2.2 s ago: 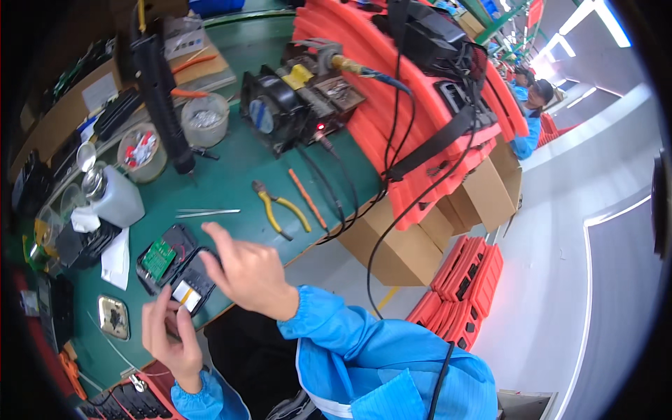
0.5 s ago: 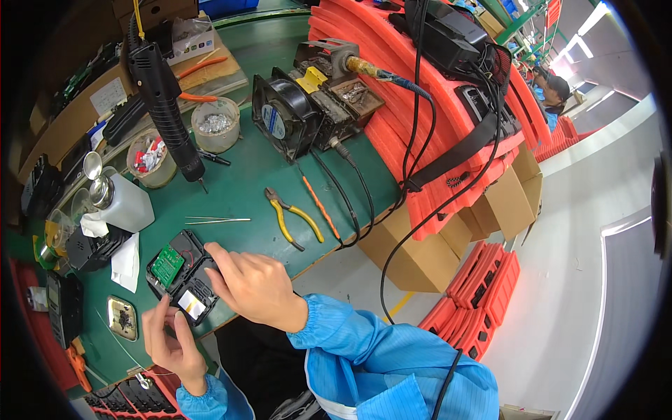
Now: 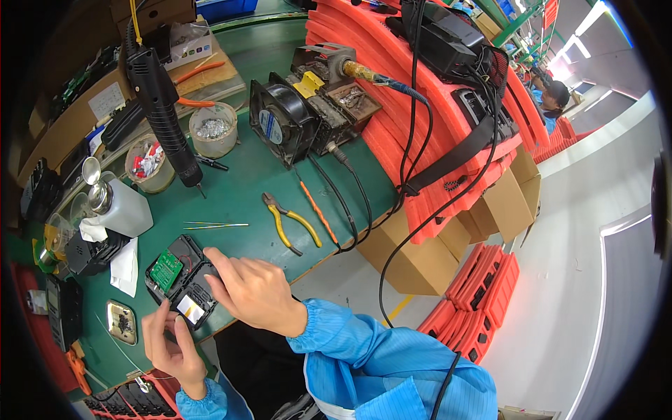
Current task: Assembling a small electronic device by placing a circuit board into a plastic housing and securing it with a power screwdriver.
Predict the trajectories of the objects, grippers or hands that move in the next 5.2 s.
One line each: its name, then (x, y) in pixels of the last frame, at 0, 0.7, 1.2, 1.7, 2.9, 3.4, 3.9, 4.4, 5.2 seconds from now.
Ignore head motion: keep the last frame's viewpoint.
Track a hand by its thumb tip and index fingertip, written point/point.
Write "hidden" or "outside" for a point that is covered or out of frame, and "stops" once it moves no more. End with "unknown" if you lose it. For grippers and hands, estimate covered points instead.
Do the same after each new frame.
right hand: (213, 275)/(211, 247) (215, 282)/(211, 252) (404, 293)/(317, 311) (356, 264)/(260, 334) (294, 258)/(222, 318) (251, 272)/(202, 333) (228, 260)/(230, 250) (182, 261)/(178, 241) (183, 256)/(182, 250)

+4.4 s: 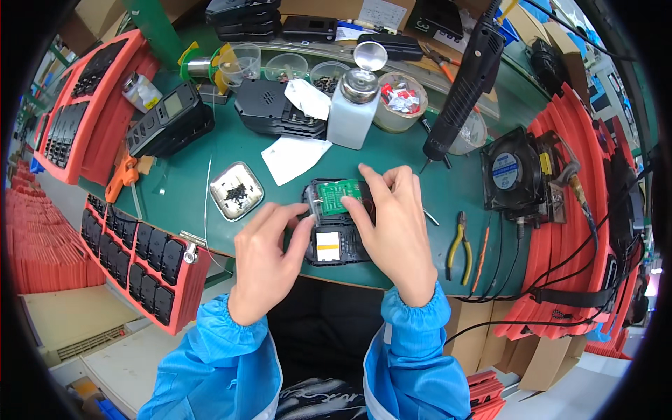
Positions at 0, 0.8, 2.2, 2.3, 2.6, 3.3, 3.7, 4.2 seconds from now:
green circuit board: (339, 196) (349, 197) (320, 190) (321, 191) (323, 190) (340, 204) (344, 205) (347, 206)
left hand: (309, 224)/(305, 210) (321, 207)/(319, 194) (298, 197)/(298, 189) (298, 197)/(298, 190) (301, 199)/(301, 192) (319, 213)/(315, 210) (324, 215)/(319, 209) (329, 213)/(322, 211)
right hand: (360, 200)/(372, 182) (367, 198)/(370, 193) (343, 193)/(353, 184) (343, 193)/(353, 183) (370, 161)/(388, 145) (363, 101)/(398, 82) (355, 93)/(391, 86) (352, 88)/(380, 86)

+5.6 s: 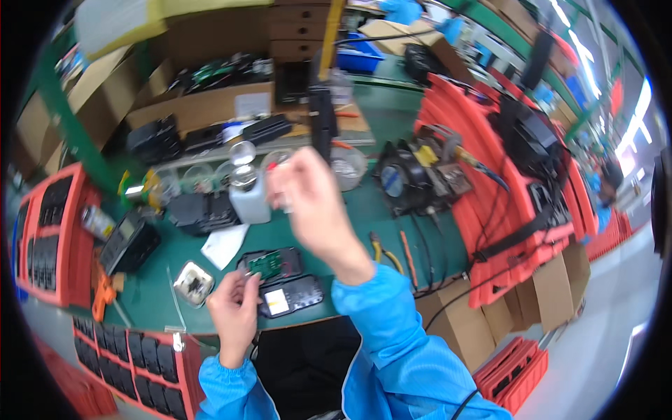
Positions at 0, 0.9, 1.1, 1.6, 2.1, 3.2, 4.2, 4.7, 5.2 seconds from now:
green circuit board: (265, 266) (252, 264) (253, 262) (249, 264) (262, 266) (254, 263) (248, 264) (254, 261) (264, 259)
small crumpled white cloth: (286, 199) (233, 172) (233, 168) (230, 171) (284, 235) (266, 273) (259, 262) (296, 244) (224, 196)
left hand: (258, 279)/(255, 278) (245, 273)/(243, 272) (246, 273)/(243, 271) (242, 274)/(237, 266) (250, 277)/(246, 273) (246, 277)/(245, 275) (240, 276)/(240, 275) (243, 272)/(243, 270) (255, 272)/(255, 271)
right hand: (280, 172)/(281, 182) (247, 196)/(245, 185) (246, 195)/(246, 186) (245, 195)/(244, 187) (287, 262)/(270, 234) (274, 296)/(257, 264) (268, 293)/(252, 262) (289, 267)/(279, 246) (239, 210)/(240, 203)

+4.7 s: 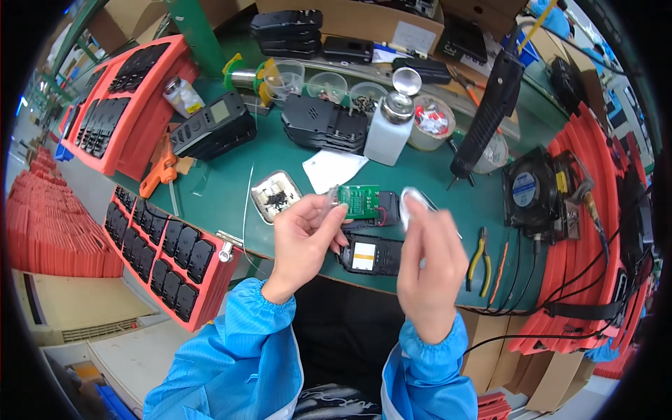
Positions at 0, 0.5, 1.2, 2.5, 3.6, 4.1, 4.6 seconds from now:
green circuit board: (358, 202) (370, 205) (373, 209) (370, 227) (371, 232) (370, 233) (366, 250)
small crumpled white cloth: (411, 204) (354, 119) (354, 119) (354, 119) hidden hidden hidden
left hand: (341, 209)/(341, 206) (354, 214)/(353, 212) (344, 214)/(350, 197) (351, 239)/(357, 216) (342, 246)/(355, 221) (341, 247)/(353, 221) (342, 271)/(354, 244)
right hand: (401, 228)/(404, 202) (380, 141)/(383, 135) (397, 204)/(392, 209) (396, 279)/(406, 255) (392, 289)/(382, 260) (394, 288)/(380, 259) (388, 286)/(400, 260)

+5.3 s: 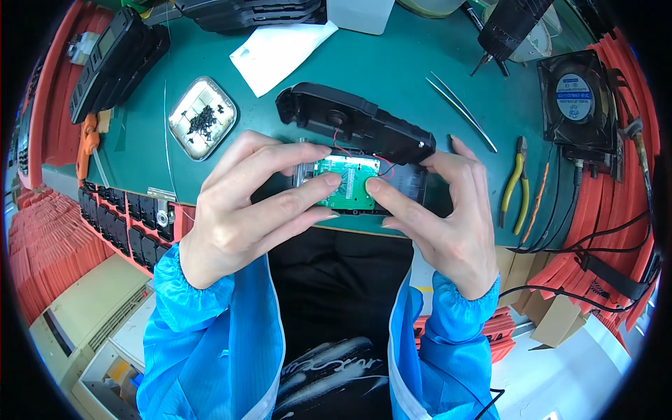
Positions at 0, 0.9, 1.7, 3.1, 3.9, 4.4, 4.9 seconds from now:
black back housing with speaker: (355, 123) (367, 112) stops
black power screwdriver: (512, 23) (512, 23) (512, 23) (512, 23) (604, 57) (85, 22) outside
left hand: (312, 218)/(331, 179) (306, 217)/(308, 156) (310, 214)/(318, 161) (332, 231)/(362, 180) (349, 217)/(361, 182) (354, 212)/(357, 179) (338, 214)/(336, 185)
right hand: (394, 218)/(373, 184) (397, 223)/(377, 185) (401, 216)/(381, 180) (405, 208)/(380, 182) unknown

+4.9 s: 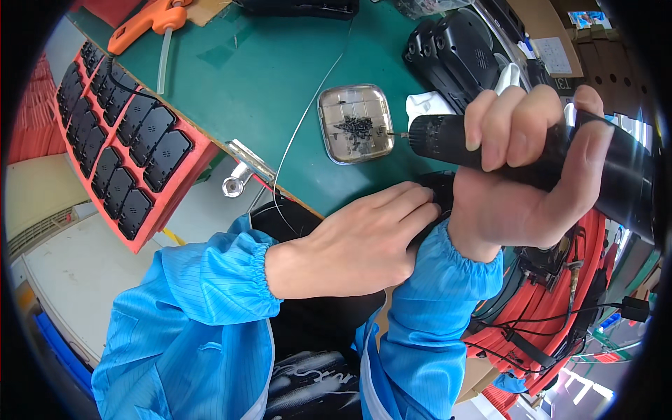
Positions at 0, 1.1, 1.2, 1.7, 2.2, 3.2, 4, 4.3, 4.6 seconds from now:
black power screwdriver: (536, 155) (538, 169) (544, 169) (545, 320) (521, 332) (526, 325) (540, 298) stops
left hand: (398, 256)/(405, 234) (400, 257)/(405, 233) (398, 256)/(408, 232) (402, 265)/(429, 244) (398, 262)/(428, 244) (393, 257)/(426, 242) (393, 261)/(423, 239) unknown
right hand: (612, 152)/(577, 77) (626, 196)/(614, 123) (627, 203)/(614, 129) (579, 378)/(606, 312) (536, 389)/(570, 319) (541, 380)/(571, 313) (561, 334)/(585, 260) (563, 317)/(584, 245) (558, 314)/(583, 246)

